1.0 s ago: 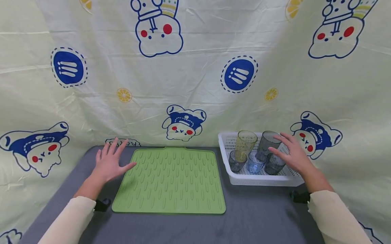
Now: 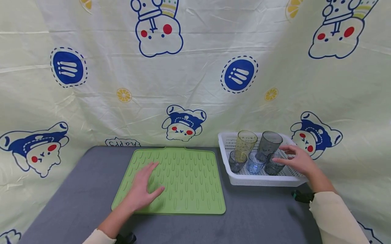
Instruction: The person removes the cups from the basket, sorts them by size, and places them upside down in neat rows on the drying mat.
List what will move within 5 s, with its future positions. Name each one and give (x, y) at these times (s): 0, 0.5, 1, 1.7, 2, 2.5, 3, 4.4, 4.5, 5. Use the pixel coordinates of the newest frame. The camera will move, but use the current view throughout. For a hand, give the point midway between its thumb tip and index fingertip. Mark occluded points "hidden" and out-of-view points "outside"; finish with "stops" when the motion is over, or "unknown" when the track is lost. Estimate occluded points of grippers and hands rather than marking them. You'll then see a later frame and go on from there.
small dark gray glass: (274, 165) (274, 165) (274, 165) (274, 165) (275, 165) (277, 162) (277, 160) (252, 161) (249, 161) (237, 165)
left hand: (169, 173) (179, 183) (183, 187) (189, 188) (191, 187) (195, 184) (200, 178) (211, 174) (212, 174) (215, 172)
right hand: (281, 153) (281, 157) (282, 159) (281, 162) (281, 162) (282, 158) (283, 157) (257, 159) (254, 160) (242, 164)

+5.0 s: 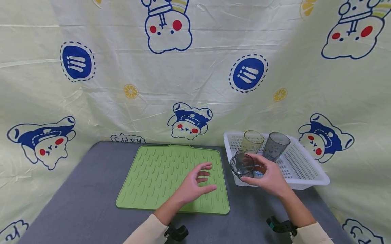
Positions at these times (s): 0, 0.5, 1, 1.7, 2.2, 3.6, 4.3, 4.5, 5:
small dark gray glass: (243, 166) (234, 169) (229, 172) (225, 173) (221, 173) (196, 174) (184, 168) (181, 167) (176, 164)
left hand: (221, 172) (224, 171) (226, 169) (226, 170) (220, 170) (178, 182) (149, 187) (145, 190) (142, 190)
right hand: (249, 165) (239, 168) (233, 171) (229, 172) (231, 169) (207, 171) (195, 166) (193, 165) (188, 161)

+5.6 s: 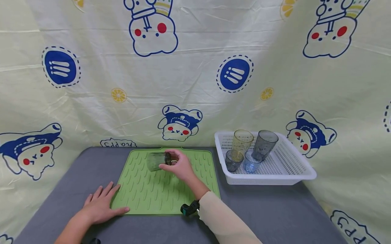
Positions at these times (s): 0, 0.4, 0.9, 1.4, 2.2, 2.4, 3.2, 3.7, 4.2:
small dark gray glass: (159, 161) (153, 160) (148, 158) (144, 159) (143, 162) stops
right hand: (169, 157) (164, 155) (159, 153) (154, 154) (151, 155) (150, 154) (149, 156) (153, 158) (167, 159)

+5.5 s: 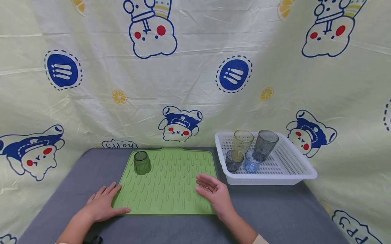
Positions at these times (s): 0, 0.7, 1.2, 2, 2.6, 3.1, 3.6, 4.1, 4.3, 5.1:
right hand: (205, 181) (231, 179) (246, 169) (260, 146) (260, 145) (258, 149) (258, 153) (258, 157) stops

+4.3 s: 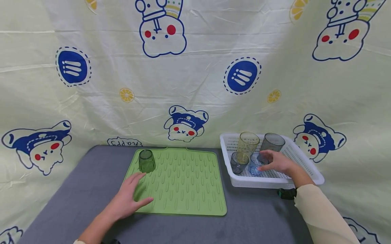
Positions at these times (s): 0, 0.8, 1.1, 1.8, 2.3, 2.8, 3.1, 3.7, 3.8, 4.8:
small light blue glass: (257, 164) (258, 165) (258, 163) (259, 161) (257, 160) (250, 162) (242, 166) (227, 174) (223, 175) (206, 180)
left hand: (157, 184) (173, 182) (177, 182) (178, 178) (180, 176) (185, 176) (188, 175) (193, 176) (194, 176) (199, 176)
right hand: (263, 160) (263, 162) (263, 161) (262, 158) (262, 156) (253, 159) (245, 163) (231, 170) (228, 171) (212, 177)

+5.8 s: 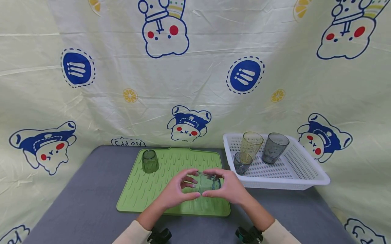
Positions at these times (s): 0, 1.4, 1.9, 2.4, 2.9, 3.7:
small light blue glass: (206, 183) (199, 182) (196, 177) (194, 165) (194, 160) (193, 157)
left hand: (207, 180) (197, 180) (188, 179) (169, 182) (153, 188) (143, 193)
right hand: (209, 181) (211, 180) (208, 174) (206, 163) (205, 157) (204, 153)

